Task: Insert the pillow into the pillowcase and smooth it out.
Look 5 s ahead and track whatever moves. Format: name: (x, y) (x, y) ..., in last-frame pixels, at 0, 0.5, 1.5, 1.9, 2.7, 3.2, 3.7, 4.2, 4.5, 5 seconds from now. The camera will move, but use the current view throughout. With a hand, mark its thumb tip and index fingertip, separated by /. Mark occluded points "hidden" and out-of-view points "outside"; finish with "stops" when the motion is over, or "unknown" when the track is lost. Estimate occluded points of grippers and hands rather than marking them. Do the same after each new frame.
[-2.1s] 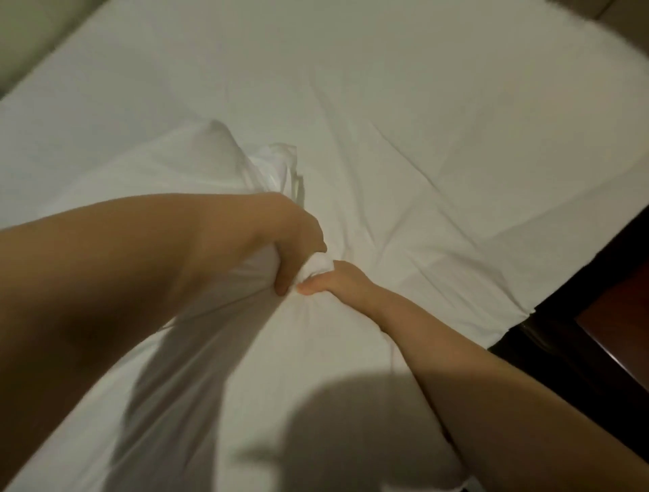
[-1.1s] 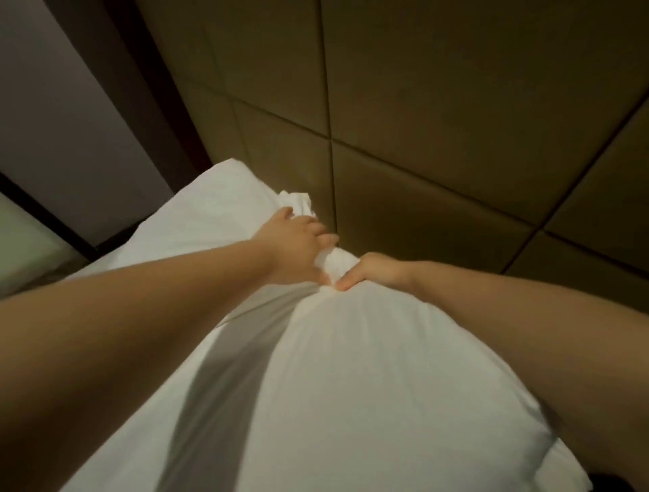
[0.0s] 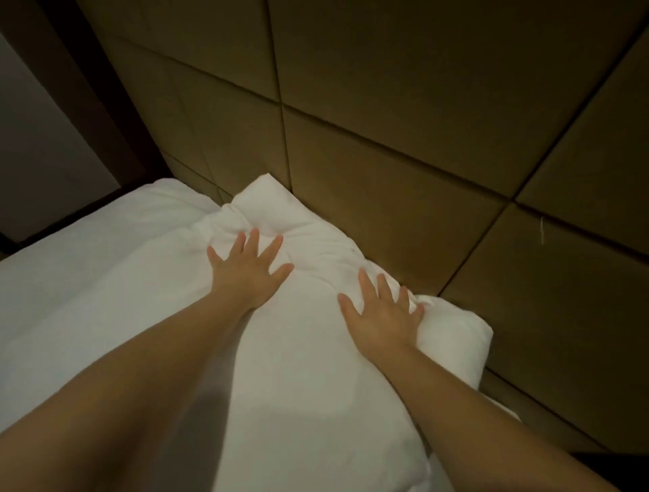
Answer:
white pillow with flanged edge: hidden hidden hidden hidden hidden hidden outside (297, 408) outside hidden
left hand: (290, 262)/(278, 231) (257, 409)/(247, 355) unknown
right hand: (343, 292)/(364, 267) (334, 383)/(357, 324) unknown

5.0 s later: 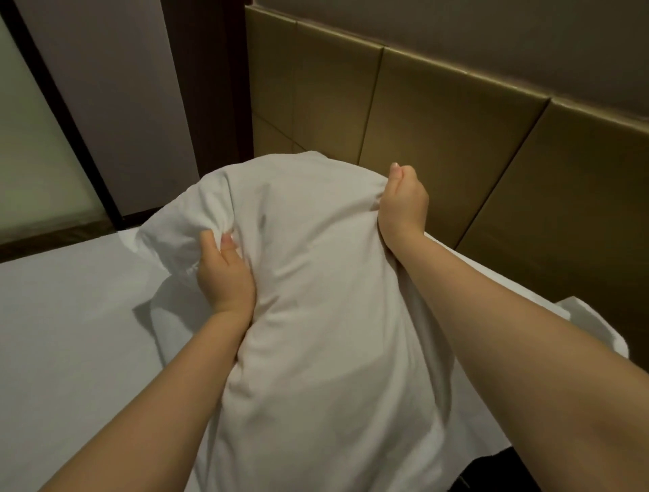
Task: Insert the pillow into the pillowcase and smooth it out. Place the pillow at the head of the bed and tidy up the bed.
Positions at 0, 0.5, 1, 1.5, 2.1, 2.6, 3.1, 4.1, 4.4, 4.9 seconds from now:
white pillow with flanged edge: (324, 320) (336, 332) (339, 382) (339, 382) hidden hidden hidden hidden hidden hidden
left hand: (218, 232)/(223, 244) (336, 312)/(322, 278) (593, 379)/(569, 323) unknown
right hand: (399, 163)/(389, 182) (340, 279)/(349, 252) (609, 331)/(617, 274) unknown

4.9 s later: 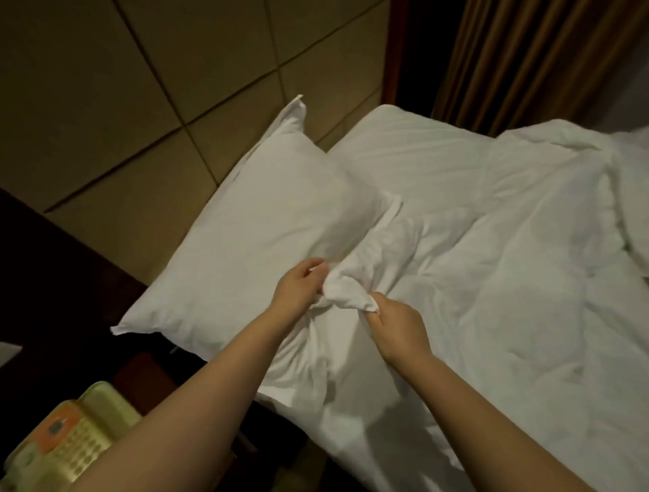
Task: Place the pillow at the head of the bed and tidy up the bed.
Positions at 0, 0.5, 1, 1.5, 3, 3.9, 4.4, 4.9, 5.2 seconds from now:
white pillow with flanged edge: (264, 243) (264, 243) (279, 227) (295, 177) (269, 191) (263, 192) stops
white duvet: (537, 304) (446, 237) (490, 228) (512, 217) (489, 216) outside (470, 397) (634, 323) (634, 323)
left hand: (325, 264)/(327, 261) (269, 210)/(240, 197) (282, 174)/(283, 189) (301, 91)/(297, 104) (259, 132)/(247, 138) (426, 281)/(410, 247) (229, 312)/(240, 333) (234, 373)/(223, 342) (320, 423)/(319, 367)
right hand: (365, 293)/(362, 296) (352, 231)/(355, 248) (404, 220)/(403, 229) (428, 205)/(425, 214) (365, 210)/(359, 221) (428, 259)/(409, 279) (236, 328)/(230, 340) (259, 396)/(273, 355) (352, 462)/(377, 415)

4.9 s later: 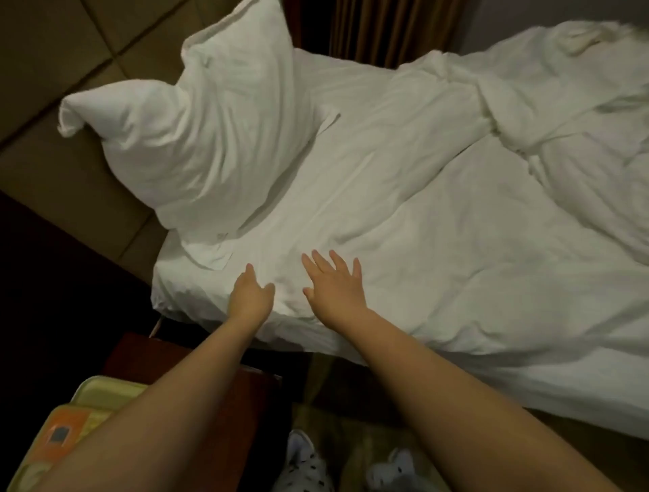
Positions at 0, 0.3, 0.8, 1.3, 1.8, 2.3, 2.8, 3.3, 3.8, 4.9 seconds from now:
white duvet: (487, 203) (487, 203) (487, 203) (487, 203) (487, 203) outside outside (577, 244) stops
left hand: (269, 280)/(245, 263) (371, 270)/(355, 233) outside outside outside outside outside outside outside outside
right hand: (305, 282)/(304, 249) (407, 279)/(413, 243) outside outside outside outside outside outside outside outside

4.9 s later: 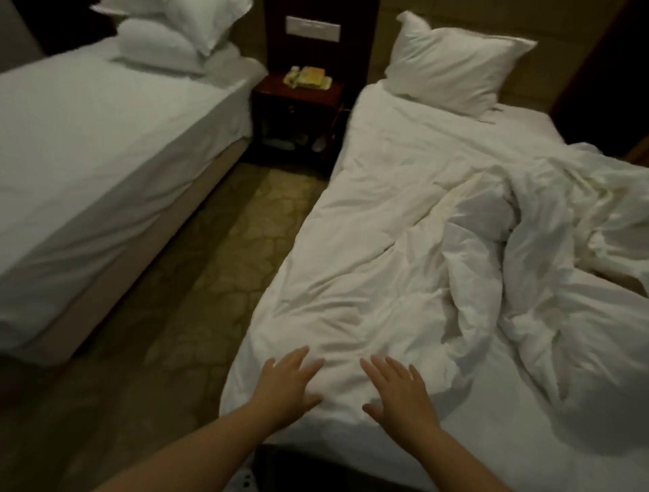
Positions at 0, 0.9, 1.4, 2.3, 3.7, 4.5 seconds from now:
white duvet: (446, 254) (415, 294) (451, 265) (451, 265) (591, 235) outside
left hand: (324, 393)/(324, 352) outside (366, 459)/(363, 419) (602, 363)/(576, 319) outside outside
right hand: (358, 433)/(362, 365) (431, 484)/(426, 487) (403, 460)/(399, 421) (626, 374)/(636, 339) outside outside

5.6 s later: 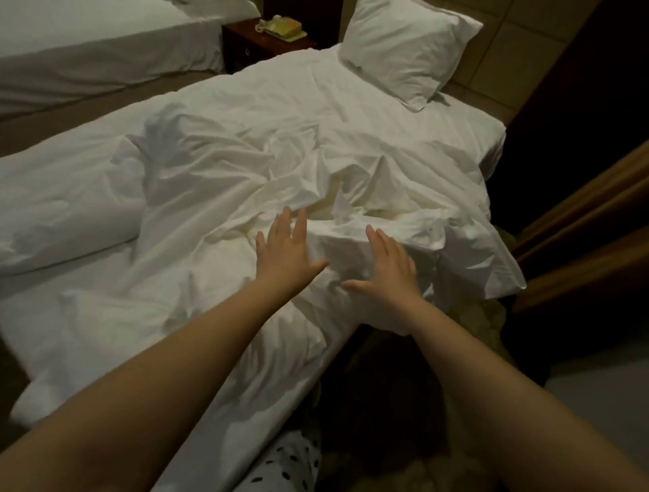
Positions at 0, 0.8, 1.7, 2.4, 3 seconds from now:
white duvet: (264, 203) (324, 199) (451, 98) (323, 168) (323, 168)
left hand: (329, 255)/(301, 202) (372, 229)/(369, 189) outside (432, 63)/(410, 37) (373, 220)/(333, 208)
right hand: (340, 279)/(369, 223) (380, 230)/(380, 216) outside (437, 50)/(428, 28) (377, 183)/(355, 155)

